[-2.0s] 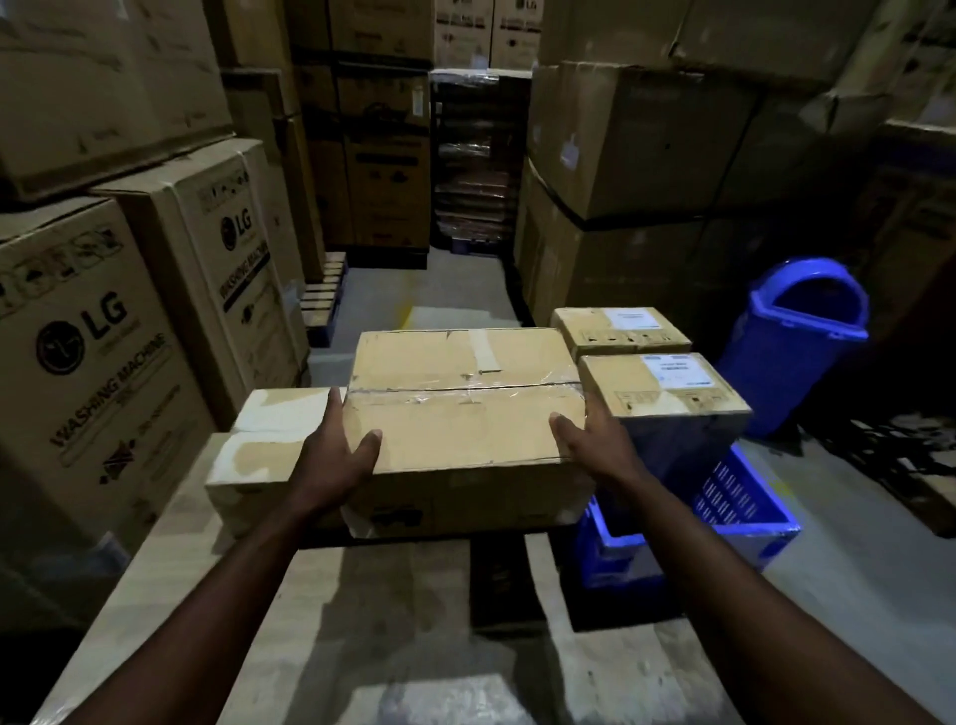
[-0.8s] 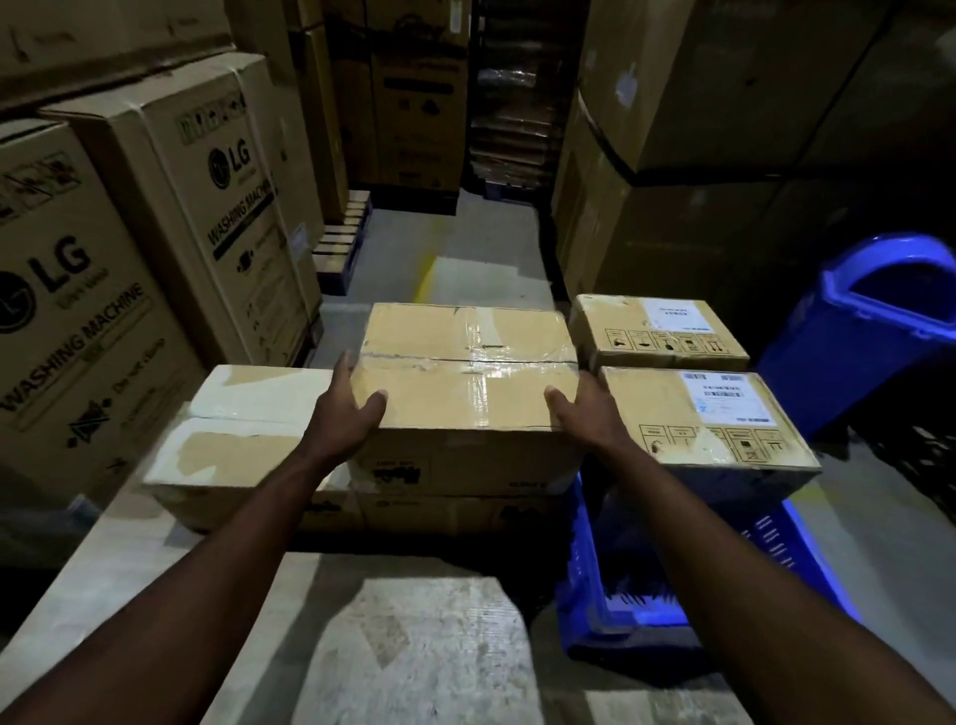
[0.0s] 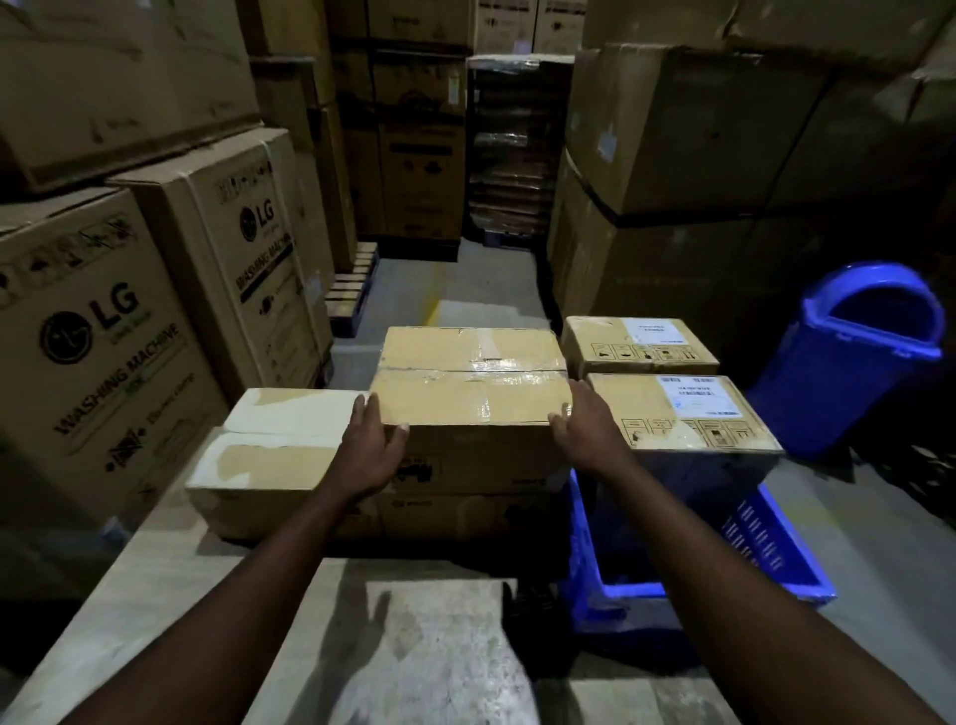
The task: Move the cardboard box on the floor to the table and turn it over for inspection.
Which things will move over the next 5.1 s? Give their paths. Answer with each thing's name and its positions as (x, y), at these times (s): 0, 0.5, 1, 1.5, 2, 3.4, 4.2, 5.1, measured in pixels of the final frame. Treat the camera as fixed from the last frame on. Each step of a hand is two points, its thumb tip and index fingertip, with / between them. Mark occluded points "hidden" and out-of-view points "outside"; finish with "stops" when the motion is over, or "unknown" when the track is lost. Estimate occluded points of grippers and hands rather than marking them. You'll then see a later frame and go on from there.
left hand: (404, 423)/(369, 393) (380, 566)/(338, 506) outside outside unknown
right hand: (549, 417)/(561, 385) (489, 537)/(502, 481) outside/(405, 666) outside outside outside outside outside

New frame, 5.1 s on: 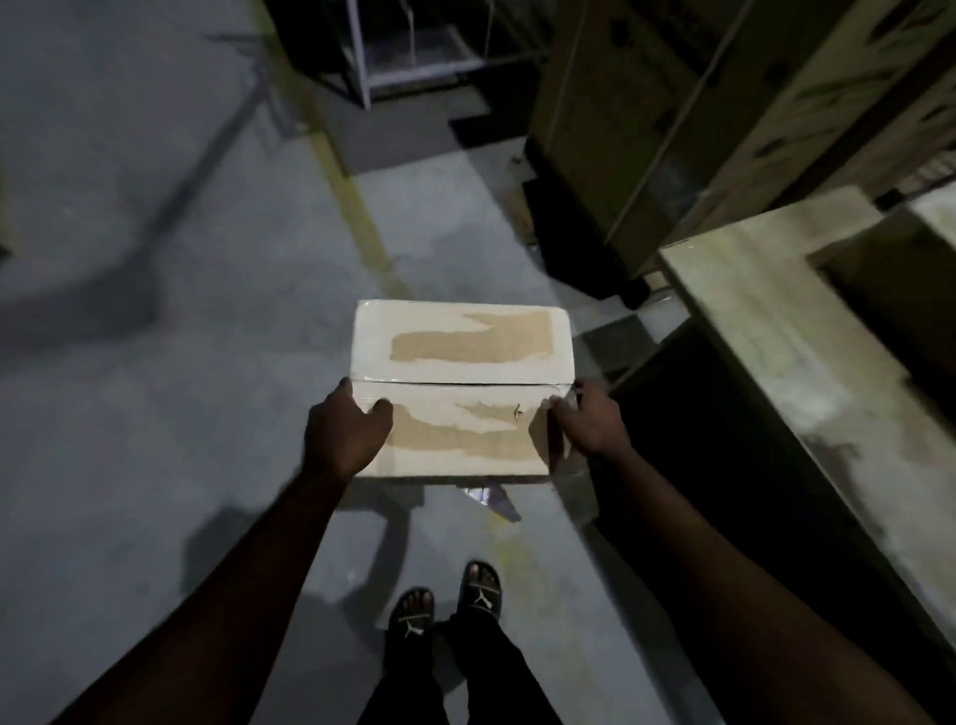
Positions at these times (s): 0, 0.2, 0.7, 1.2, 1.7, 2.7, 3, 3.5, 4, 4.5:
PICO cardboard box with white patches: (462, 389) (536, 388) (822, 478) outside outside outside outside outside outside outside
left hand: (384, 397)/(368, 394) (448, 367)/(434, 363) (748, 387)/(727, 370) (931, 456)/(882, 443) outside/(924, 380) outside outside outside outside/(938, 309) outside
right hand: (554, 397)/(564, 386) (636, 416)/(655, 402) (947, 570)/(949, 550) outside outside outside outside outside outside outside

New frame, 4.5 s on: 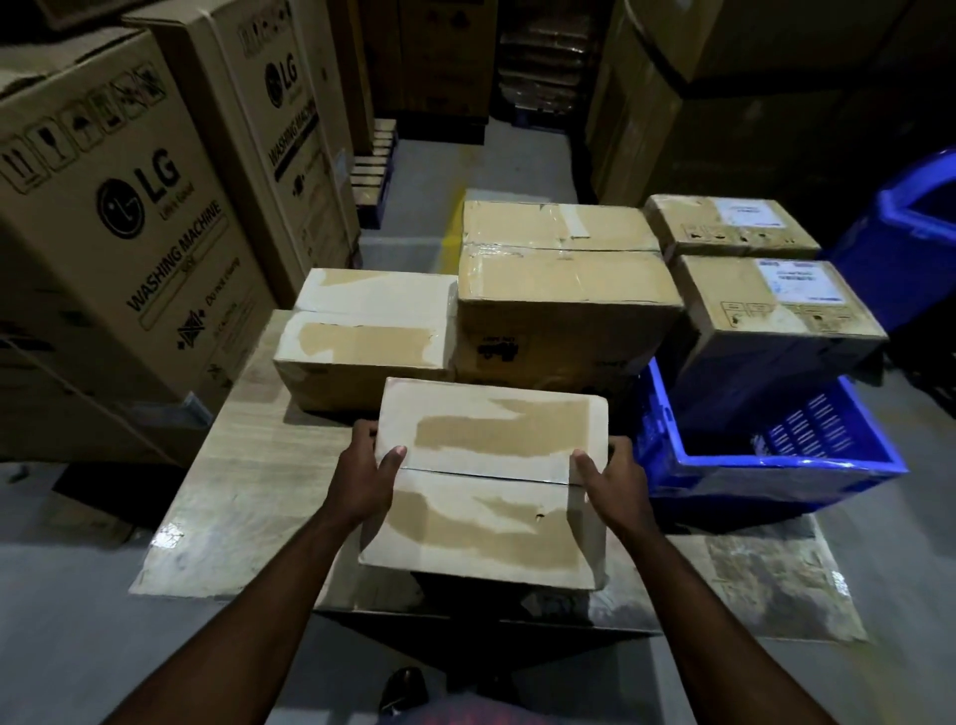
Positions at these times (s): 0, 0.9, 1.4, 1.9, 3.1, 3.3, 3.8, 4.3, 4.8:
PICO cardboard box with white patches: (488, 484) (480, 466) (479, 469) (479, 469) (479, 469) (483, 471) (487, 476) (464, 507) (467, 500)
left hand: (400, 447)/(383, 433) (365, 524)/(355, 509) (374, 436)/(378, 407) (430, 460)/(417, 407) (414, 423)/(371, 380) (387, 412)/(366, 404) (381, 440)/(364, 436) (362, 570)/(332, 559) (402, 555)/(365, 510)
right hand: (579, 452)/(597, 448) (571, 541)/(595, 530) (537, 457)/(536, 424) (503, 453)/(511, 409) (559, 421)/(594, 391) (570, 416)/(599, 408) (577, 442)/(602, 428) (555, 579)/(586, 556) (517, 551)/(555, 503)

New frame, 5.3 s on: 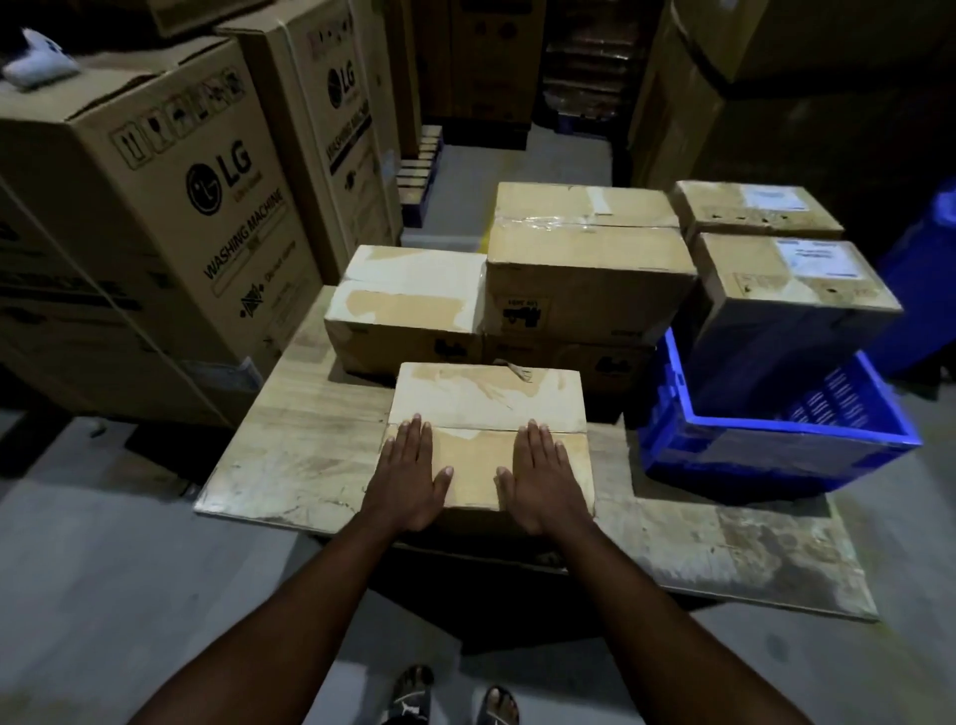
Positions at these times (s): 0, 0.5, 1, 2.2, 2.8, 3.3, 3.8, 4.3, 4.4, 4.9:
PICO cardboard box with white patches: (487, 448) (487, 448) (487, 448) (527, 422) (509, 407) (509, 409) (509, 409) (509, 409) (510, 411) (516, 392)
left hand: (450, 464)/(422, 420) (420, 435)/(388, 402) (424, 424)/(397, 385) (456, 475)/(444, 490) (487, 431)/(487, 417) (484, 421)/(460, 351) (490, 381)/(496, 335) (476, 371)/(465, 318) (460, 368)/(435, 320) (440, 382)/(415, 361)
right hand: (503, 465)/(527, 425) (525, 434)/(549, 400) (507, 420)/(525, 386) (519, 346)/(529, 314) (495, 380)/(496, 363) (524, 378)/(540, 346) (561, 374)/(579, 343) (561, 377)/(587, 340) (587, 388)/(619, 374) (526, 346)/(570, 314)

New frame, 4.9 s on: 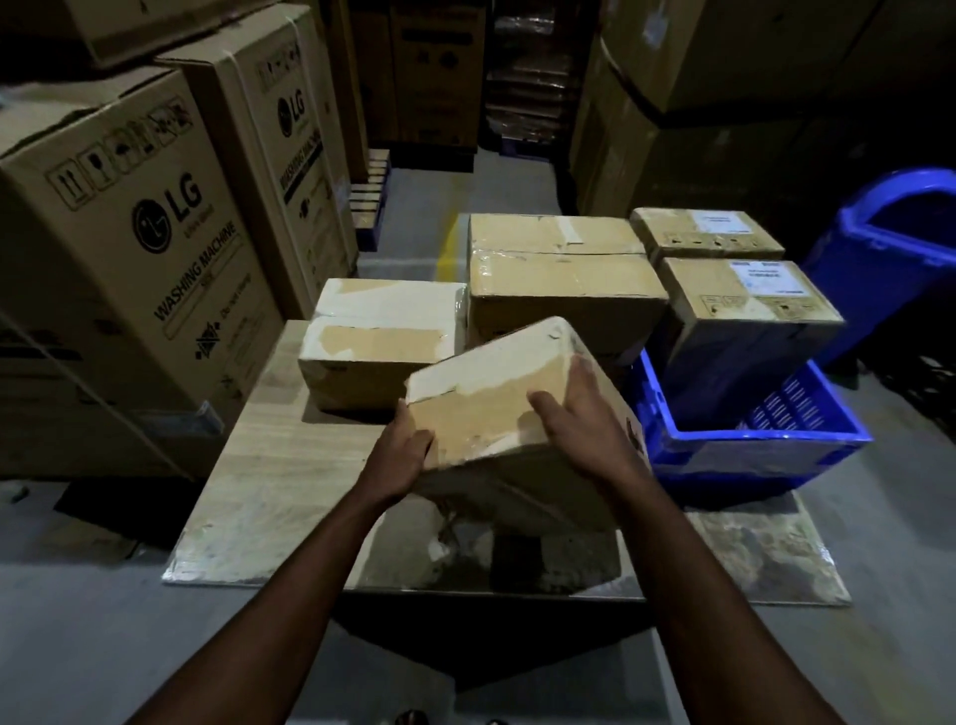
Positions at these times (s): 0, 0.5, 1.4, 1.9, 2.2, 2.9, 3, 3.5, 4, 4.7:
PICO cardboard box with white patches: (518, 428) (487, 440) (467, 464) (467, 464) (467, 464) (505, 441) (515, 438) (483, 440) (425, 462) (429, 463)
left hand: (437, 422)/(406, 400) (395, 386)/(407, 390) (432, 463)/(411, 416) (452, 472)/(435, 416) (442, 467)/(418, 411) (434, 469)/(394, 425) (444, 463)/(406, 432) (446, 367)/(409, 331) (394, 435)/(384, 386) (388, 443)/(372, 402)
right hand: (531, 384)/(565, 347) (475, 430)/(489, 393) (482, 450)/(499, 409) (514, 443)/(523, 404) (519, 438)/(531, 402) (586, 394)/(589, 374) (582, 377)/(572, 359) (480, 416)/(480, 378) (466, 421)/(472, 381) (494, 451)/(500, 427)

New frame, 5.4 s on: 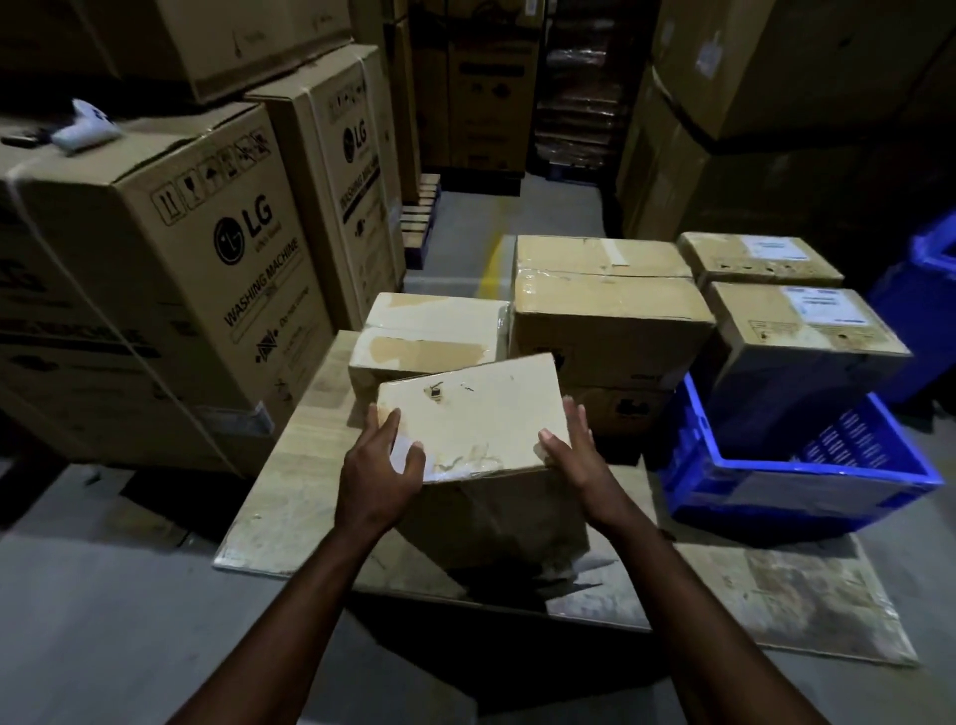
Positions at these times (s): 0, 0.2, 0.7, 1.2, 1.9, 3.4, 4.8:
PICO cardboard box with white patches: (481, 459) (525, 461) (540, 481) (541, 487) (541, 487) (518, 492) (503, 512)
left hand: (418, 445)/(395, 409) (438, 458)/(421, 429) (451, 432)/(451, 427) (496, 472)/(481, 427) (491, 460)/(478, 413) (428, 411)/(419, 451) (490, 534)/(473, 486)
right hand: (542, 431)/(563, 393) (532, 392)/(554, 357) (468, 457)/(474, 418) (555, 465)/(572, 430) (595, 461)/(606, 424) (625, 441)/(612, 444) (524, 518)/(542, 478)

